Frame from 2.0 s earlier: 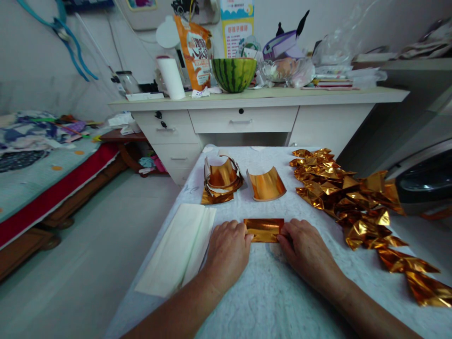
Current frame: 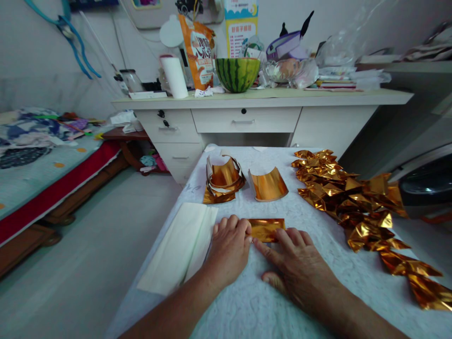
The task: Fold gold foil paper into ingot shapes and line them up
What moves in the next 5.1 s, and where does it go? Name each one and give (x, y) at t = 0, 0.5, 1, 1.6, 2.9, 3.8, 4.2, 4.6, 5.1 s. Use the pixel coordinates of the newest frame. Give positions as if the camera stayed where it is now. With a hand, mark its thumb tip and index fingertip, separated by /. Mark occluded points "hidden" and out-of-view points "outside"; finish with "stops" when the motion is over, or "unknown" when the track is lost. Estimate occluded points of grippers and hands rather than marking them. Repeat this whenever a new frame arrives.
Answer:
gold foil paper sheet: (265, 231) (265, 231) (267, 231) (266, 230) (266, 231) (267, 232) (270, 229) (271, 229) (275, 229)
left hand: (247, 239)/(249, 236) (246, 239)/(250, 236) (246, 238)/(249, 236) (248, 238)/(251, 240) (243, 257)/(248, 254) (248, 240)/(249, 247) (250, 238)/(249, 223) (253, 230)/(254, 234) (245, 227)/(243, 212)
right hand: (260, 275)/(253, 241) (273, 273)/(263, 244) (299, 265)/(283, 245) (282, 253)/(268, 245) (293, 262)/(282, 251) (287, 238)/(286, 234) (288, 235)/(289, 240) (289, 235)/(289, 238) (296, 226)/(299, 236)

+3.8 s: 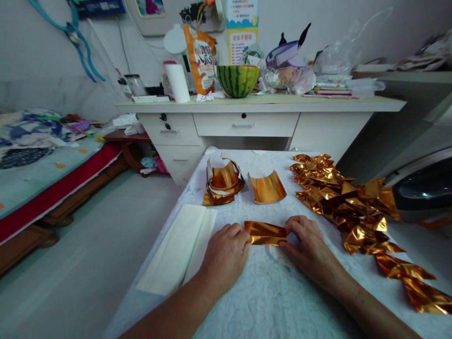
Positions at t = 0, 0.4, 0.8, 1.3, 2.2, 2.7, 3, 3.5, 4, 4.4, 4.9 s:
gold foil paper sheet: (266, 234) (268, 232) (269, 231) (273, 232) (263, 232) (261, 220) (266, 224) (270, 239) (269, 250) (272, 252) (274, 253)
left hand: (246, 242)/(247, 249) (248, 240)/(247, 225) (251, 232)/(252, 236) (244, 229)/(242, 215) (270, 249)/(270, 237) (257, 233)/(257, 238) (256, 231)/(259, 221) (250, 232)/(245, 220) (250, 248)/(257, 250) (256, 255)/(274, 253) (265, 263)/(277, 253)
right hand: (285, 240)/(284, 236) (286, 238)/(287, 243) (287, 237)/(286, 240) (294, 228)/(296, 238) (279, 253)/(267, 232) (279, 258)/(267, 241) (288, 231)/(290, 216) (287, 233)/(295, 235) (284, 243)/(280, 244) (292, 246)/(277, 242) (301, 258)/(282, 247)

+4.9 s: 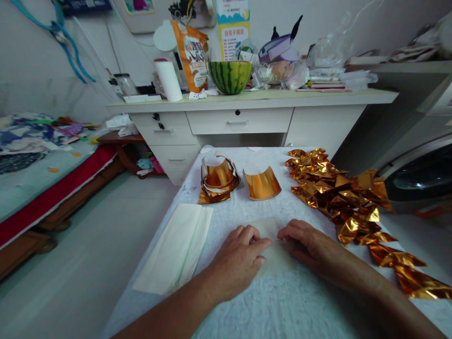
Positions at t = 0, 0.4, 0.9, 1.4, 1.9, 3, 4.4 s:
gold foil paper sheet: (270, 248) (270, 246) (267, 240) (266, 236) stops
left hand: (261, 258)/(273, 248) (261, 259)/(273, 248) (268, 260)/(272, 249) (257, 247)/(259, 257) (254, 246)/(255, 250) (250, 244)/(248, 225) (249, 240)/(245, 241)
right hand: (297, 252)/(278, 242) (300, 257)/(283, 252) (288, 248)/(283, 252) (281, 237)/(281, 245) (279, 237)/(283, 244) (277, 233)/(281, 239) (277, 234)/(282, 237)

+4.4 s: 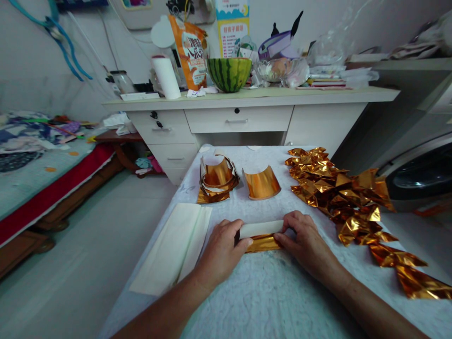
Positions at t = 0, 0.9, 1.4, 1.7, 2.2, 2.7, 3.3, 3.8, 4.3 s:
gold foil paper sheet: (263, 235) (262, 237) (263, 229) stops
left hand: (249, 240)/(244, 241) (249, 242)/(253, 240) (249, 238)/(252, 234) (250, 233)/(248, 233) (252, 231)/(245, 216) (254, 234)/(256, 223) (256, 236)/(257, 225) (256, 238)/(257, 226) (256, 240)/(259, 226)
right hand: (277, 234)/(282, 237) (277, 237)/(276, 240) (279, 232)/(279, 238) (276, 233)/(277, 228) (275, 238)/(267, 226) (278, 235)/(269, 230) (276, 235)/(276, 241) (278, 233)/(275, 242) (279, 230)/(281, 240)

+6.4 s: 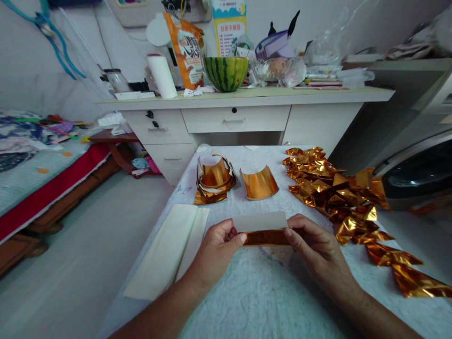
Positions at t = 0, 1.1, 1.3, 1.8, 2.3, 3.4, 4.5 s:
left hand: (249, 236)/(250, 232) (237, 242)/(245, 230) (247, 243)/(257, 241) (253, 245)/(254, 245) (252, 241)/(254, 245) (247, 239)/(253, 235) (247, 240)/(252, 225)
right hand: (285, 231)/(283, 236) (276, 235)/(273, 232) (277, 234)/(272, 235) (278, 239)/(275, 240) (277, 237)/(275, 243) (277, 236)/(274, 233) (273, 235)/(275, 234)

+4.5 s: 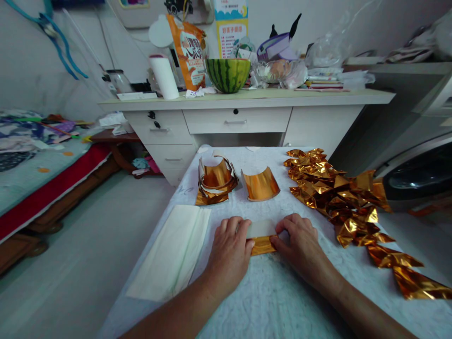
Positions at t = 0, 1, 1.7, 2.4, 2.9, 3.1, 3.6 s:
left hand: (248, 241)/(253, 226) (250, 237)/(241, 211) (248, 234)/(251, 233) (249, 233)/(251, 236) (250, 236)/(251, 239) (250, 235)/(250, 236) (247, 234)/(246, 233)
right hand: (274, 236)/(276, 235) (280, 232)/(283, 238) (284, 228)/(285, 226) (283, 229)/(286, 235) (283, 232)/(289, 239) (283, 235)/(289, 243) (278, 246)/(285, 254)

